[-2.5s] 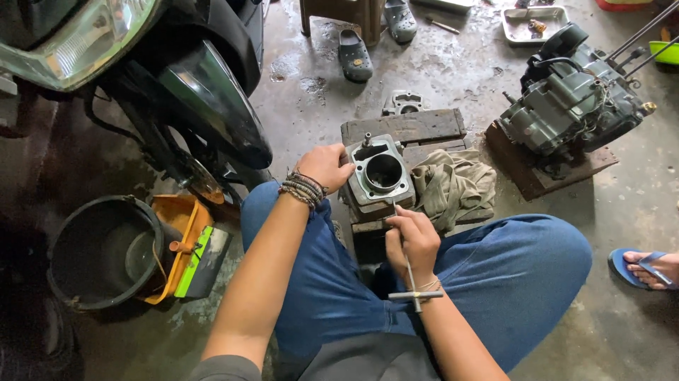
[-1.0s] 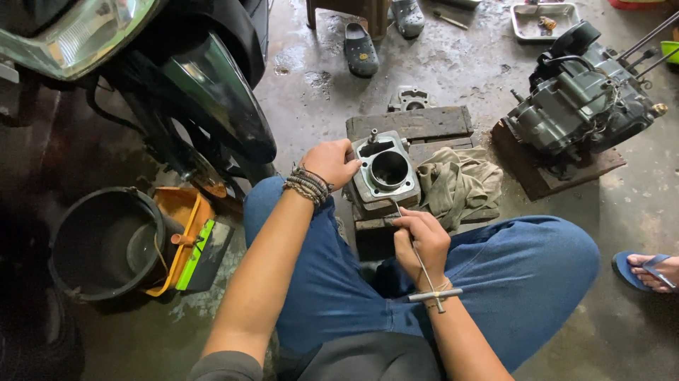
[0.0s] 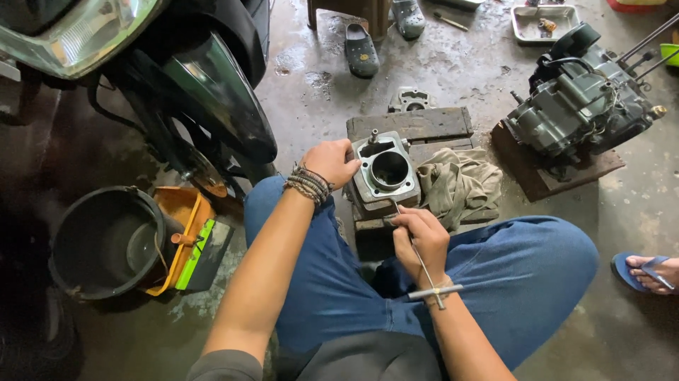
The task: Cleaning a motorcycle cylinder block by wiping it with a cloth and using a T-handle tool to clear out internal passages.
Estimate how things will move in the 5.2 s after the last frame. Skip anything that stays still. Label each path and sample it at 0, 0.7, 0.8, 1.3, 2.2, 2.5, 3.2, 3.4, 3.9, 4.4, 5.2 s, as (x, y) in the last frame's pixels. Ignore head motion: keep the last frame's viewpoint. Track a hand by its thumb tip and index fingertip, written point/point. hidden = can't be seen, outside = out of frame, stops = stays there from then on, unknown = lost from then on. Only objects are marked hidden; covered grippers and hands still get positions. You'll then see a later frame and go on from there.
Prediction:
metal T-handle tool: (421, 261) (420, 259) (425, 262) (425, 261) (423, 258) (429, 256) (418, 263) (471, 253) (438, 193) (455, 172) (428, 154)
left hand: (356, 163)/(346, 164) (356, 163)/(347, 164) (356, 163)/(346, 164) (356, 163)/(346, 164) (361, 164)/(351, 163) (362, 164)/(354, 163) (363, 161)/(354, 159) (367, 160)/(359, 154) (382, 195)/(387, 139) (384, 191)/(373, 151) (388, 189)/(377, 145)
right hand: (402, 222)/(393, 222) (403, 220)/(393, 221) (407, 223)/(396, 224) (406, 223)/(396, 225) (413, 221)/(401, 218) (418, 219)/(405, 215) (405, 224)/(393, 222) (459, 203)/(443, 189) (433, 192)/(442, 180) (433, 173)/(445, 187) (404, 174)/(412, 170)

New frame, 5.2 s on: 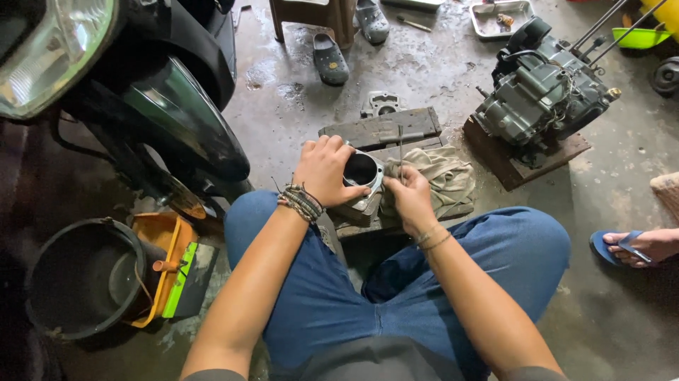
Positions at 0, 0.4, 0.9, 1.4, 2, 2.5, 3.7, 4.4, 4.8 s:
metal T-handle tool: (401, 157) (404, 152) (405, 146) (402, 154) (401, 155) (399, 164) (404, 148) (402, 181) (415, 171)
beige cloth rag: (437, 182) (440, 183) (439, 185) (438, 189) (440, 187) (439, 190) (441, 188) (441, 191) (451, 192)
right hand: (381, 178)/(387, 173) (383, 168)/(390, 165) (388, 166)/(394, 161) (383, 174)/(390, 172) (386, 171)/(392, 169) (379, 189)/(389, 184) (383, 160)/(392, 165) (383, 203)/(395, 200) (398, 188)/(407, 186)

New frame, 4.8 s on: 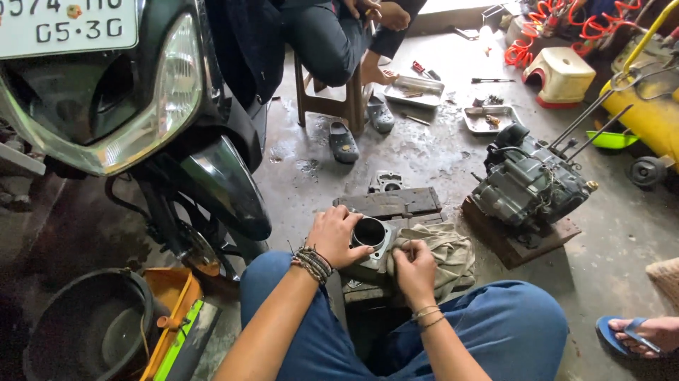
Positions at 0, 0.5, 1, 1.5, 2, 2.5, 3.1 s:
metal T-handle tool: (410, 237) (459, 230) (463, 239) (446, 247) (440, 247) (439, 254) (440, 256)
beige cloth rag: (441, 257) (422, 245) stops
motorcycle cylinder block: (368, 242) (354, 236) (363, 237) (360, 242) (361, 242) (361, 241) (363, 235)
left hand: (369, 253)/(360, 217) (360, 245)/(357, 207) (359, 235)/(360, 208) (365, 226)/(364, 207) (363, 226)/(361, 214) (361, 226)/(358, 216) (362, 234)/(355, 212)
right hand: (395, 252)/(402, 250) (454, 213)/(424, 220) (441, 227)/(432, 238) (422, 250)/(414, 246) (417, 248)/(408, 241) (420, 252)/(408, 245) (417, 254)/(407, 252)

